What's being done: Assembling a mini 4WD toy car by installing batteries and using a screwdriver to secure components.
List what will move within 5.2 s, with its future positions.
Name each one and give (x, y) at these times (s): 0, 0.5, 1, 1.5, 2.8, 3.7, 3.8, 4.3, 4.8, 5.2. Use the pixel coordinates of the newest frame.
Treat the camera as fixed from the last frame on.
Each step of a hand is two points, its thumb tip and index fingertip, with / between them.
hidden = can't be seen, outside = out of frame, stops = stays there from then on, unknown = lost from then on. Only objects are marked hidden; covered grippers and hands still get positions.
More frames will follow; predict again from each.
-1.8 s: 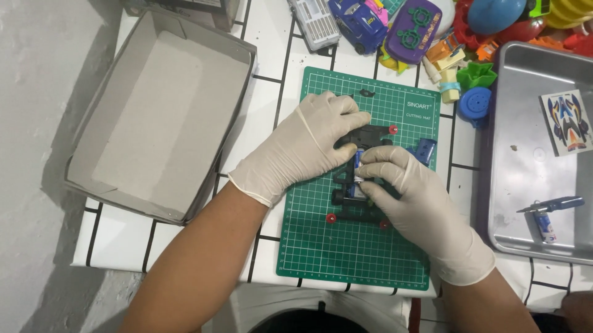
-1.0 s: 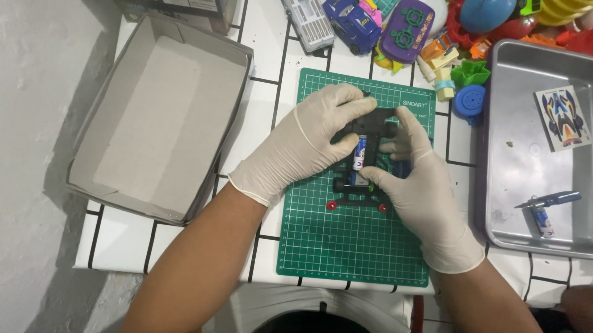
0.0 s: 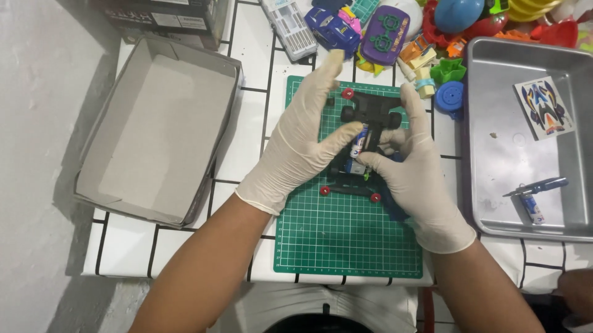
black toy car chassis with red rollers: (362, 146) (362, 128) (363, 128) (364, 127) (378, 135) (375, 142) (376, 139) (337, 111) stops
blue and white AA battery: (359, 142) (358, 123) (358, 122) (359, 122) (365, 137) (366, 143) (366, 137) (330, 102) stops
blue and white AA battery: (531, 207) (531, 207) (528, 205) (418, 151) (378, 136) (375, 144) (377, 137) (343, 100) stops
left hand: (362, 125)/(337, 55) (363, 128)/(366, 121) (361, 130)/(365, 119) (361, 131)/(367, 115) (378, 149)/(383, 118) (382, 158)/(377, 134) (386, 154)/(381, 124) (356, 118)/(340, 93) (362, 119)/(346, 96) (361, 117)/(345, 97)
right hand: (359, 156)/(406, 86) (400, 130)/(429, 84) (523, 215)/(533, 220) (416, 155)/(414, 132) (370, 133)/(392, 97) (376, 126)/(388, 100) (385, 117)/(405, 76) (392, 119)/(390, 106) (377, 127)/(374, 115) (375, 128)/(374, 116)

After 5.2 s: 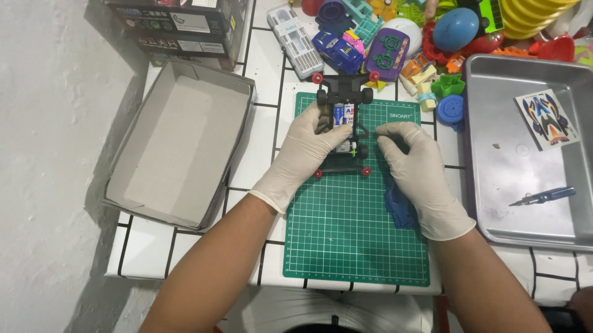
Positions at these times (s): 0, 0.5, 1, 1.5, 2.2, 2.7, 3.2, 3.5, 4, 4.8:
black toy car chassis with red rollers: (344, 124) (345, 125) (345, 125) (346, 126) (345, 126) (371, 153) (369, 154) (369, 155) (369, 155) (363, 141)
blue and white AA battery: (338, 116) (339, 117) (339, 117) (340, 117) (339, 118) (365, 149) (362, 150) (362, 149) (364, 149) (360, 135)
blue and white AA battery: (348, 115) (349, 117) (349, 117) (350, 117) (349, 118) (373, 153) (374, 150) (373, 149) (375, 148) (370, 136)
left hand: (365, 129)/(350, 110) (364, 130)/(351, 112) (367, 130)/(353, 112) (366, 130)/(354, 112) (362, 129)/(350, 111) (385, 168)/(382, 138) (378, 165)/(377, 140) (380, 166)/(378, 140) (381, 164)/(378, 140) (383, 152)/(374, 128)
right hand: (380, 139)/(378, 128) (381, 138)/(377, 128) (379, 141)/(377, 130) (379, 141)/(377, 130) (378, 140)/(377, 129) (373, 141)/(391, 100) (359, 148)/(384, 93) (360, 152)/(366, 125) (357, 147)/(363, 133) (381, 139)/(397, 104)

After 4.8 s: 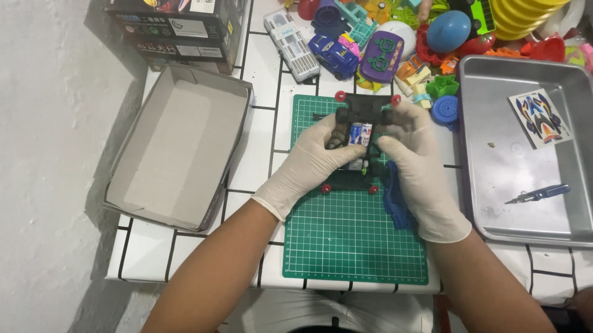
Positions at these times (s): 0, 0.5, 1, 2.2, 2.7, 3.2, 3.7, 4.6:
black toy car chassis with red rollers: (359, 142) (363, 141) (360, 138) (364, 145) (356, 138) (350, 135) (333, 124) (312, 110)
blue and white AA battery: (356, 135) (359, 135) (357, 132) (364, 137) (450, 114) (550, 139) (541, 145) (527, 155)
blue and white AA battery: (366, 136) (368, 136) (370, 136) hidden (429, 141) hidden hidden (544, 171)
long black plastic clip: (322, 117) (322, 117) (322, 117) (322, 117) hidden hidden hidden (339, 115)
left hand: (379, 152)/(370, 129) (379, 141)/(374, 129) (371, 136)/(369, 129) (371, 134)/(367, 136) (347, 126)/(360, 120) (343, 124)/(352, 122) (323, 110)/(331, 105) (304, 97)/(309, 94)
right hand: (377, 140)/(392, 104) (362, 143)/(371, 124) (366, 141)/(380, 126) (354, 147)/(363, 149) (454, 119)/(437, 107) (547, 148)/(542, 140) (548, 136)/(570, 121) (347, 124)/(346, 123)

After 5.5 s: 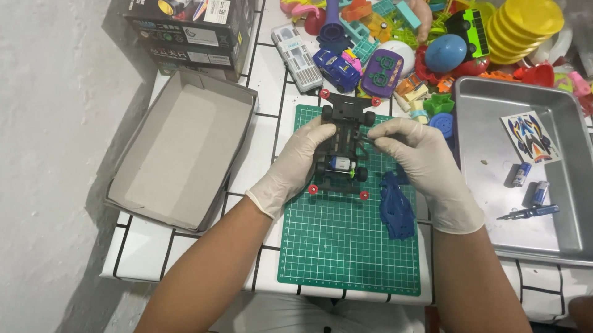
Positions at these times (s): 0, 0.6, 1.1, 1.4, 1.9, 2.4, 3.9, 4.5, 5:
black toy car chassis with red rollers: (344, 145) (333, 135) (339, 145) (334, 153) (345, 170) (350, 177) (347, 171) stops
blue-handled screwdriver: (531, 213) (531, 213) (546, 214) (571, 157) (419, 110) (418, 107) (405, 109) stops
left hand: (340, 131)/(349, 116) (334, 118)/(337, 107) (333, 129)/(353, 129) (328, 137)/(351, 145) (333, 148)/(357, 156) (339, 162)/(340, 172) (346, 153)/(343, 165) (345, 155)/(341, 165) (347, 151)/(350, 164)
right hand: (374, 140)/(371, 133) (373, 157)/(365, 146) (527, 206)/(543, 213) (555, 159)/(584, 121) (429, 119)/(469, 94) (433, 127)/(472, 102) (435, 128)/(456, 103) stops

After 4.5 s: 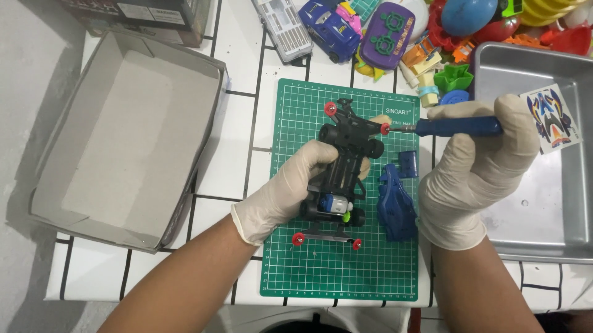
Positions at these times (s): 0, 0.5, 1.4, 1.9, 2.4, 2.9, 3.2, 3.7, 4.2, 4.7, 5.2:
black toy car chassis with red rollers: (342, 179) (343, 179) (351, 195) stops
left hand: (340, 155)/(336, 170) (344, 154)/(347, 171) (362, 168)/(396, 151) (361, 173)/(389, 164) (361, 175)/(388, 167) (361, 173)/(384, 175) (360, 173)/(387, 171) (360, 173)/(386, 170) (361, 174)/(390, 166) (361, 172)/(387, 169) (360, 172)/(385, 171)
right hand: (467, 132)/(507, 102) (462, 133)/(509, 105) (461, 136)/(507, 114) (457, 134)/(501, 114) (453, 136)/(499, 112) (455, 135)/(501, 106) (452, 136)/(499, 102) (460, 143)/(505, 100) (456, 139)/(508, 103) (458, 136)/(509, 96) (453, 135)/(504, 94)

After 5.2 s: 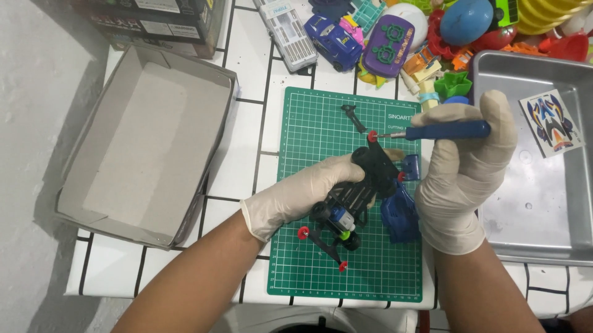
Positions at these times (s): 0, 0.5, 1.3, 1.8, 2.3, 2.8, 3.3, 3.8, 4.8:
black toy car chassis with red rollers: (353, 195) (352, 192) (309, 130) stops
blue-handled screwdriver: (437, 131) (453, 128) (394, 164) (391, 166) (391, 166) (393, 165) (394, 167) stops
left hand: (363, 173)/(387, 173) (363, 169)/(400, 151) (298, 108)/(324, 116) (298, 108)/(327, 113) (294, 105)/(323, 113) stops
right hand: (449, 136)/(494, 97) (461, 131)/(504, 97) (403, 165)/(429, 138) (397, 170)/(421, 140) (401, 175)/(424, 135) (404, 168)/(428, 133) (413, 175)/(426, 139) (407, 174)/(421, 144) (406, 174)/(424, 151)

